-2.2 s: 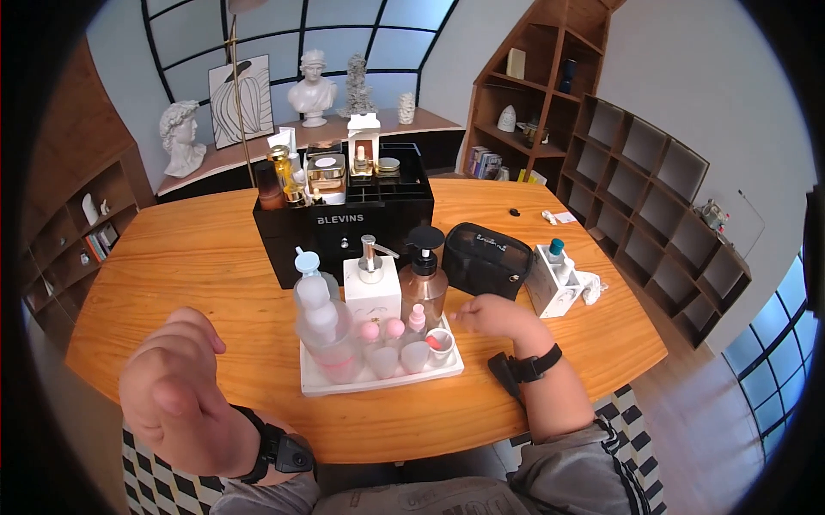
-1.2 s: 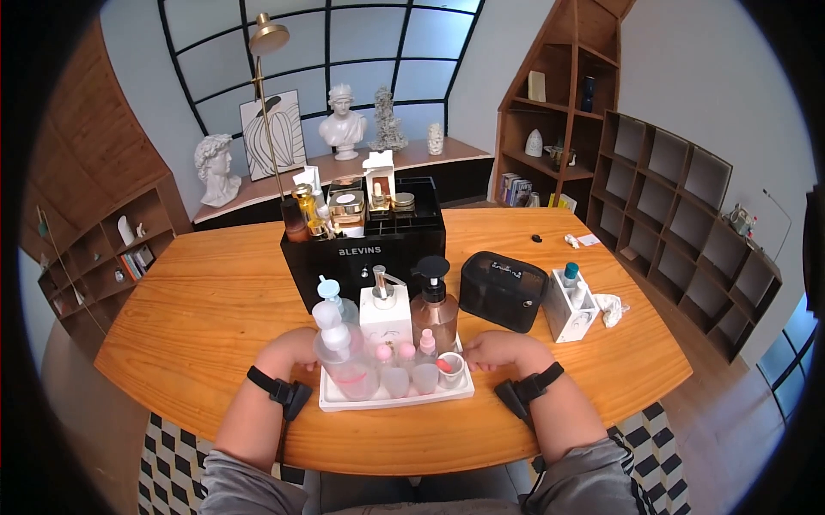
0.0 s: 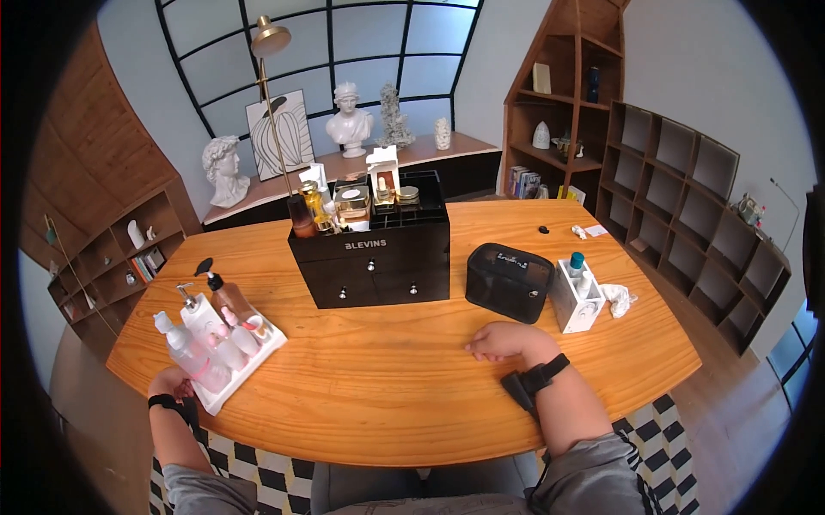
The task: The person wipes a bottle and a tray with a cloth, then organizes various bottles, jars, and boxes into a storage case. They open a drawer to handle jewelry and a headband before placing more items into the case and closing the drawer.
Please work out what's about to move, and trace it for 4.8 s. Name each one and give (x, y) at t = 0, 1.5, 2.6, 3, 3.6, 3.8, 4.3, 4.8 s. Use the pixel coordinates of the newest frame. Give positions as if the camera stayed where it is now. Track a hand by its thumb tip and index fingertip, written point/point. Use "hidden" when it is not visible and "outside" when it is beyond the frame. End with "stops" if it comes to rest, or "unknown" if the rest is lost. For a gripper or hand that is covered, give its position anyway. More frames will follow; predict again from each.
white tray of toiletry bottles: (229, 357) (207, 351) stops
left hand: (194, 373)/(191, 384) (324, 303)/(318, 274) (304, 325)/(311, 324) (292, 323)/(299, 327) stops
right hand: (465, 350)/(483, 360) (424, 269)/(435, 249) (451, 294)/(471, 284) (451, 292)/(473, 285) (451, 291)/(474, 282) (453, 291)/(471, 278) (386, 252)/(398, 233) (326, 248)/(327, 224)

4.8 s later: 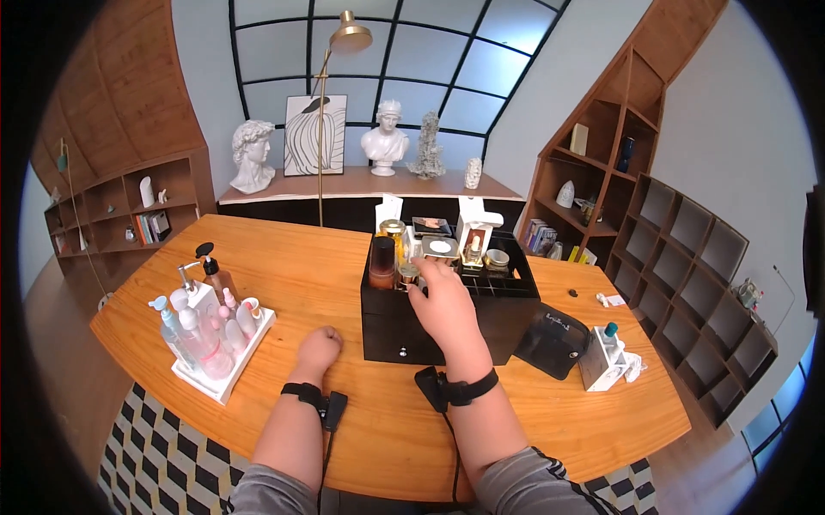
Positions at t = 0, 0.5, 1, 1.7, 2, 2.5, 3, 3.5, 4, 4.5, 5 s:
small round gold-lidded jar: (407, 273) (405, 273) (414, 273) (411, 276) (417, 264) (351, 380) stops
small dark dropper bottle: (434, 282) (434, 282) (434, 282) (434, 282) (434, 282) (434, 282) (434, 282) (434, 284) (434, 285) (368, 335) hidden
right hand: (414, 287)/(419, 261) (398, 281)/(411, 261) (417, 285)/(413, 257) (412, 288)/(409, 266) (410, 272)/(416, 253) (351, 379)/(351, 368) (354, 368)/(352, 365) (423, 291)/(424, 286) (435, 278)/(432, 278) (372, 318)/(367, 318) (344, 359)/(345, 355)

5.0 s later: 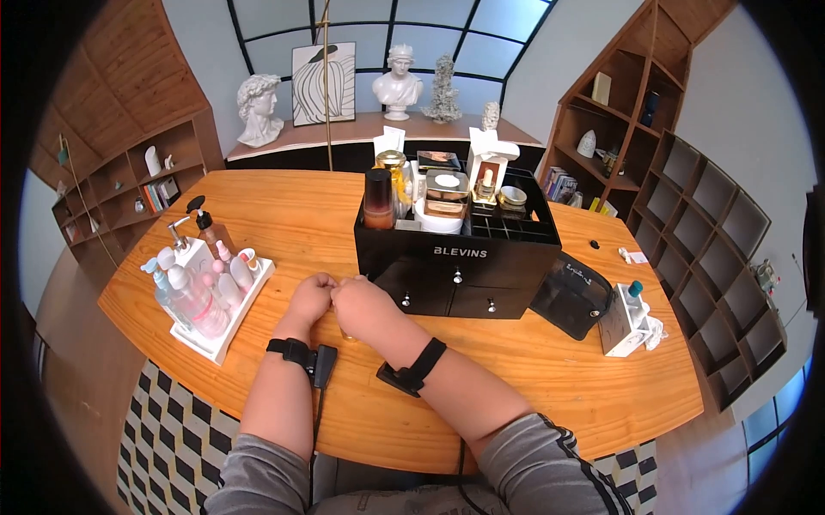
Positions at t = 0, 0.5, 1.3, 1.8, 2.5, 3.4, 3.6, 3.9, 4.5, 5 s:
small square silver-topped container: (407, 225) (407, 225) (405, 229) (403, 231) hidden (351, 336) stops
square gold jar with white round label: (446, 188) (446, 188) (446, 188) (446, 188) (446, 188) (446, 188) (441, 189) (441, 196) (437, 195) (366, 252)
right hand: (341, 310)/(343, 306) (338, 303)/(336, 292) (397, 233)/(410, 223) (390, 233)/(406, 231) (332, 311)/(345, 315) (425, 216)/(439, 181) (422, 221)/(439, 184) (427, 219)/(443, 198) (427, 208)/(447, 190) (359, 280)/(374, 251)

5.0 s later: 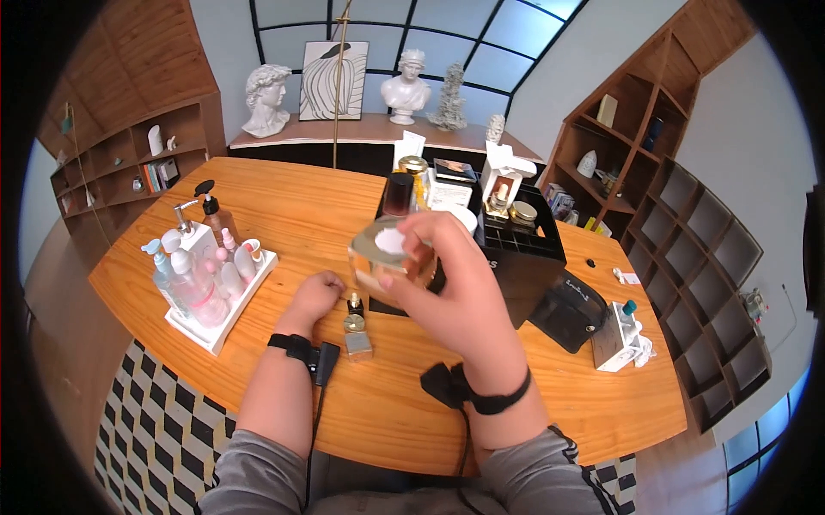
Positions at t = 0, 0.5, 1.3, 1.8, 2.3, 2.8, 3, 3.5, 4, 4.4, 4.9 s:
square gold jar with white round label: (391, 254) (371, 380) (360, 362) (346, 357) stops
brown bottle with black cap: (397, 196) (397, 196) (397, 196) (397, 196) (395, 202) (319, 233) (320, 263) (336, 280) (348, 278) stops
clear bottle with gold cap and yellow ribbon: (416, 179) (416, 179) (416, 179) (416, 179) (416, 179) (416, 179) (416, 179) (416, 179) (416, 179) (426, 197) (421, 203)
left hand: (338, 286)/(342, 288) (341, 288)/(344, 289) (335, 289)/(343, 290) (367, 208)/(353, 187) (393, 198)/(371, 179) (324, 212)/(309, 205) (324, 252)/(308, 238) (333, 275)/(326, 254) (404, 217)/(405, 190) (427, 190)/(430, 153) (426, 191)/(428, 163)
right hand: (390, 280)/(410, 253) (376, 396)/(385, 376) (378, 371)/(377, 363) (366, 377)/(369, 375) (372, 359)/(368, 364) (381, 354)/(376, 360) (383, 354)/(377, 359) unknown

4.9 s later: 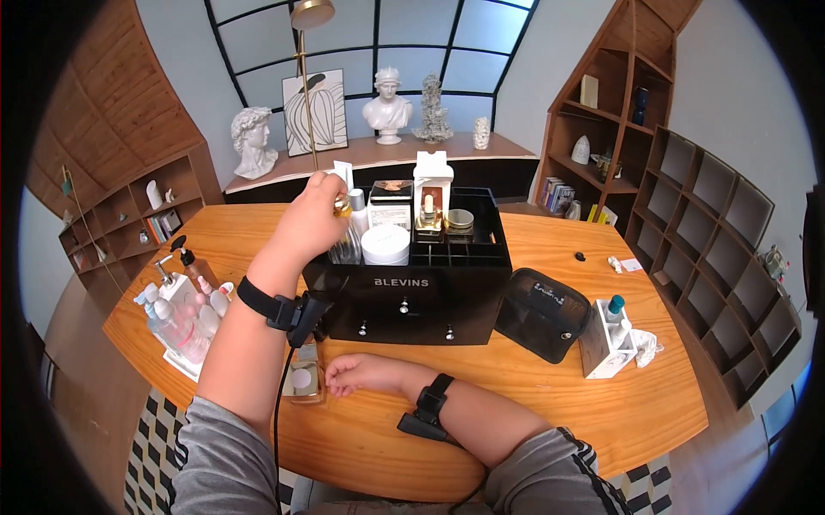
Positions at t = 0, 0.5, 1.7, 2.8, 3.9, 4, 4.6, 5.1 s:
clear bottle with gold cap and yellow ribbon: (343, 232) (321, 238) (260, 311) (273, 323) (273, 325) stops
left hand: (342, 220)/(340, 191) (325, 237)/(311, 210) (253, 300)/(250, 279) (267, 317)/(265, 292) (259, 311)/(257, 291) (260, 313)/(258, 294) (257, 277)/(248, 265) (318, 178)/(323, 150)

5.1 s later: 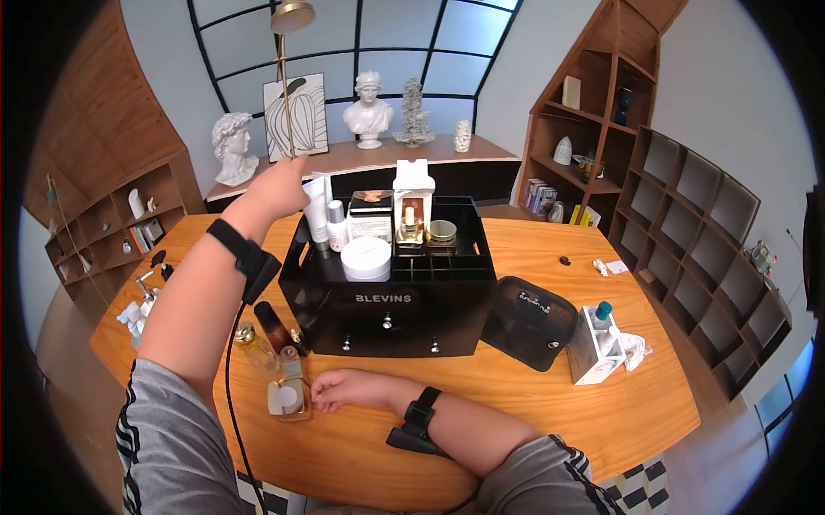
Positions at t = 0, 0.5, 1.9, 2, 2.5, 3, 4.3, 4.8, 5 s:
white tube with gray cap: (316, 215) (317, 217) (219, 385) (224, 381) hidden hidden (238, 408) (228, 392) (224, 388)
white tube with white cap: (325, 184) (328, 189) (219, 409) (219, 399) (237, 379) (235, 384) (242, 369) stops
left hand: (295, 191)/(300, 161) (300, 197)/(316, 175) (212, 401)/(189, 392) (216, 392)/(196, 382) (237, 369)/(220, 357) (235, 373)/(226, 334) (241, 417)/(225, 401) (231, 420)/(216, 404) (220, 407)/(209, 390)

